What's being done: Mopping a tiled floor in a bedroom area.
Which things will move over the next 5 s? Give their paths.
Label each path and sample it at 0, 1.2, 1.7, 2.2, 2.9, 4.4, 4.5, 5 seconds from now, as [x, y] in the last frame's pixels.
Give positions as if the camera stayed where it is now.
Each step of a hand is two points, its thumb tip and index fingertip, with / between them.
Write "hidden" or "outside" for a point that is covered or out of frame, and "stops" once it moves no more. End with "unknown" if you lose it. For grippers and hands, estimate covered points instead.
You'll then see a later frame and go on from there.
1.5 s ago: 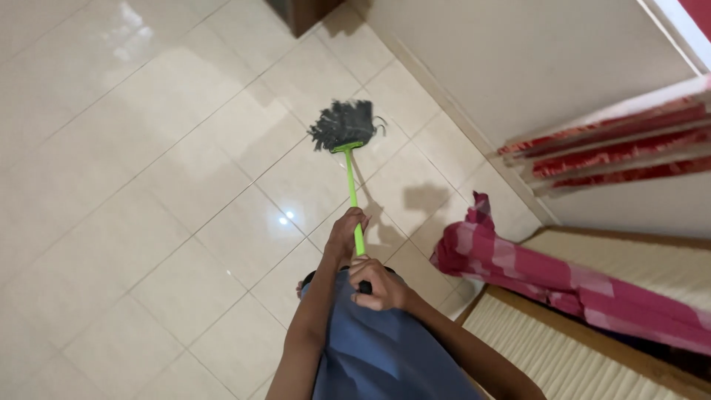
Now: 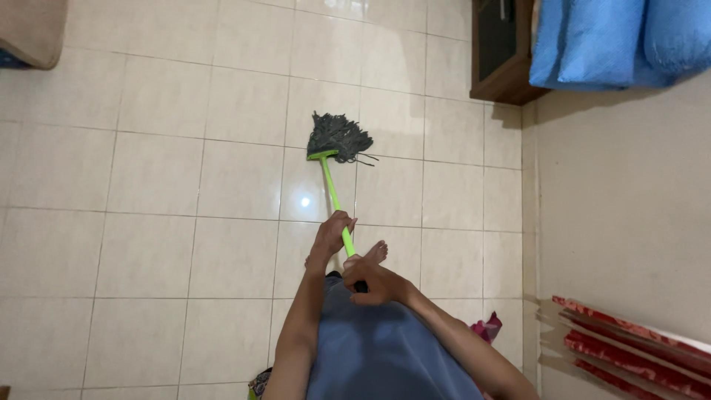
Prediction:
string mop with green handle: [330, 182] [278, 183] [294, 176] [338, 188] [425, 240] [477, 326] [471, 317] [432, 254]
left hand: [356, 221]/[350, 227] [322, 212]/[318, 221] [334, 213]/[327, 218] [367, 229]/[360, 235] [418, 288]/[409, 290] [445, 353]/[437, 349] [440, 344]/[430, 342] [420, 290]/[410, 292]
right hand: [356, 303]/[364, 291] [355, 287]/[360, 277] [360, 291]/[366, 280] [380, 308]/[385, 300] [406, 359]/[416, 355] outside outside [388, 363]/[402, 359]

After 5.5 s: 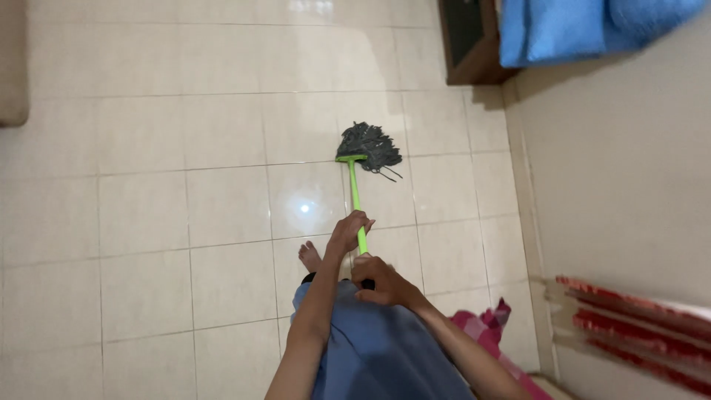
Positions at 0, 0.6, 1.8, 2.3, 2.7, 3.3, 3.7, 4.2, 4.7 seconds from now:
string mop with green handle: [354, 184] [241, 143] [160, 167] [167, 148] [200, 131] [242, 128] [278, 137] [335, 157] [369, 175]
left hand: [373, 221]/[363, 230] [287, 177]/[284, 185] [232, 181]/[231, 189] [231, 165]/[230, 174] [261, 156]/[258, 166] [287, 166]/[282, 174] [315, 180]/[309, 189] [350, 207]/[342, 212] [373, 225]/[364, 228]
right hand: [359, 300]/[369, 289] [287, 246]/[295, 230] [258, 208]/[256, 198] [269, 204]/[273, 193] [286, 202]/[291, 193] [286, 220]/[292, 219] [307, 234]/[310, 230] [331, 257]/[336, 253] [351, 273]/[355, 269]

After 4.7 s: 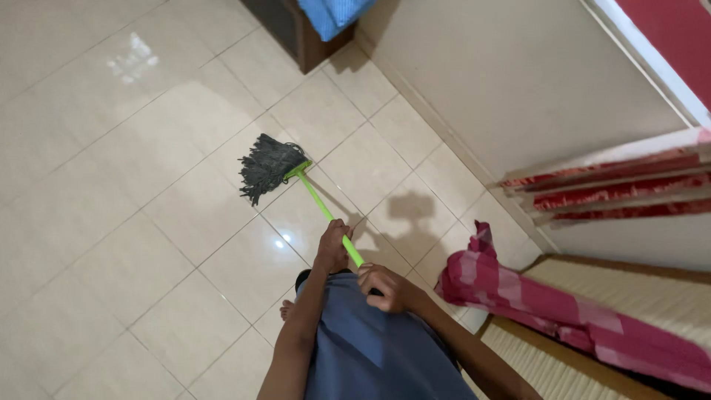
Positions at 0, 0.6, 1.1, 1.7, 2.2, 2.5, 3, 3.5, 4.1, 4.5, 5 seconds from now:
string mop with green handle: [314, 196] [358, 195] [348, 196] [305, 196] [239, 203] [207, 207] [132, 223] [59, 257] [31, 281] [40, 287] [25, 289]
left hand: [353, 229]/[348, 237] [380, 235]/[374, 240] [372, 231]/[366, 237] [337, 230]/[333, 238] [289, 228]/[287, 240] [264, 225]/[265, 235] [204, 227]/[205, 238] [144, 242]/[149, 252] [124, 255]/[129, 264] [132, 257]/[139, 265] [113, 257]/[121, 264]
right hand: [367, 296]/[368, 292] [384, 305]/[387, 300] [367, 314]/[377, 303] [331, 314]/[345, 310] [294, 313]/[304, 302] [277, 305]/[284, 293] [232, 296]/[235, 280] [179, 297]/[180, 280] [153, 298]/[152, 283] [161, 293]/[159, 277] [155, 288]/[154, 277]

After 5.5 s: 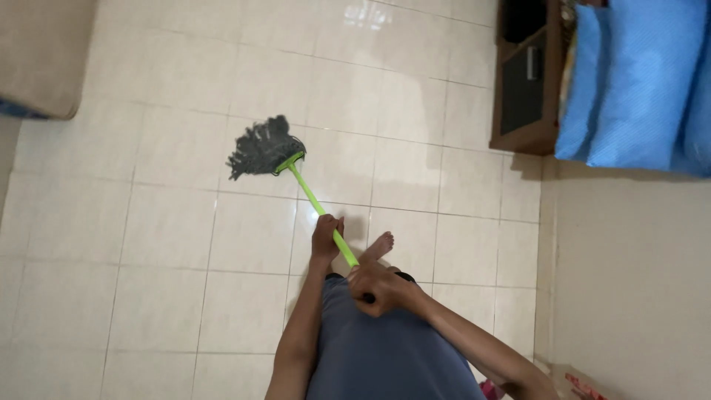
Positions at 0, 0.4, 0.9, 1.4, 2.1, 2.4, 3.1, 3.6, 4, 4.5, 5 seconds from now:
string mop with green handle: [306, 189] [347, 184] [396, 189] [437, 215] [473, 247] [486, 260] [472, 250] [448, 217] [425, 192] [396, 167] [361, 151]
left hand: [344, 219]/[338, 229] [375, 222]/[369, 229] [408, 234]/[402, 240] [434, 259]/[422, 264] [451, 288]/[438, 286] [456, 297]/[444, 293] [429, 289]/[428, 284] [414, 266]/[413, 261] [404, 244]/[401, 240] [389, 225]/[386, 222] [373, 208]/[369, 206]
right hand: [358, 301]/[374, 298] [387, 305]/[401, 301] [412, 317]/[427, 315] [420, 335]/[436, 342] [423, 348]/[432, 357] [422, 346]/[432, 359] [407, 325]/[419, 342] [388, 306]/[401, 322] [373, 293]/[391, 303] [366, 279]/[387, 286] [364, 270]/[385, 271]

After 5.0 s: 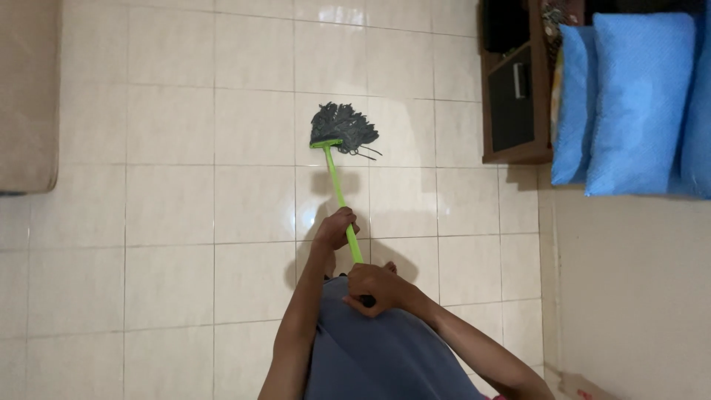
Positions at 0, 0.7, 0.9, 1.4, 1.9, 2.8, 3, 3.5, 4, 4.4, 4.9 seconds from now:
string mop with green handle: [334, 174] [279, 173] [270, 170] [244, 164] [212, 169] [260, 168] [280, 170] [328, 172] [364, 187] [388, 201] [411, 223]
left hand: [355, 227]/[351, 226] [321, 218]/[318, 218] [315, 214]/[311, 215] [306, 206]/[298, 206] [278, 209]/[271, 208] [301, 213]/[297, 217] [315, 217]/[311, 220] [346, 225]/[343, 227] [359, 243]/[358, 242] [375, 254]/[371, 252] [386, 267]/[380, 266]
right hand: [346, 302]/[367, 301] [324, 293]/[347, 286] [320, 285]/[341, 278] [319, 265]/[339, 255] [284, 269]/[303, 264] [291, 276]/[308, 278] [303, 282]/[319, 284] [327, 286]/[342, 295] [337, 298]/[349, 310] [342, 306]/[352, 323] [347, 315]/[351, 331]

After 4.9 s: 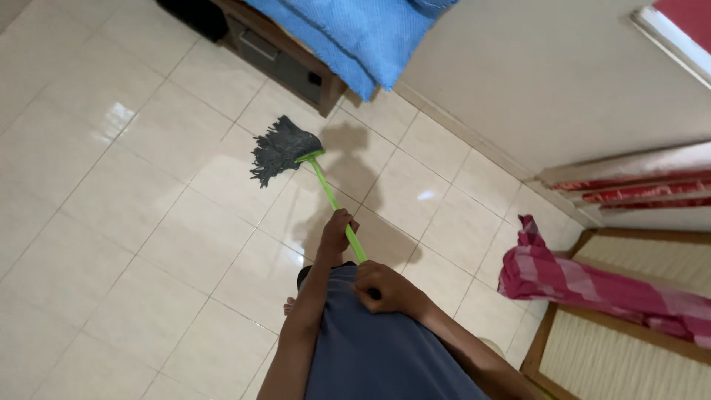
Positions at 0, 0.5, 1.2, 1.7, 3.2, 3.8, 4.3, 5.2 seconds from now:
string mop with green handle: [324, 182] [334, 180] [303, 190] [222, 200] [115, 270] [106, 284] [104, 281] [132, 207]
left hand: [354, 226]/[348, 230] [359, 227]/[353, 229] [337, 230]/[333, 231] [275, 230]/[272, 233] [213, 255]/[204, 258] [197, 260]/[193, 262] [195, 256]/[191, 259] [215, 207]/[213, 210]
right hand: [355, 292]/[370, 298] [353, 302]/[368, 306] [321, 312]/[337, 309] [260, 315]/[277, 306] [231, 291]/[237, 274] [221, 280]/[224, 261] [227, 272]/[230, 257] [240, 237]/[250, 226]

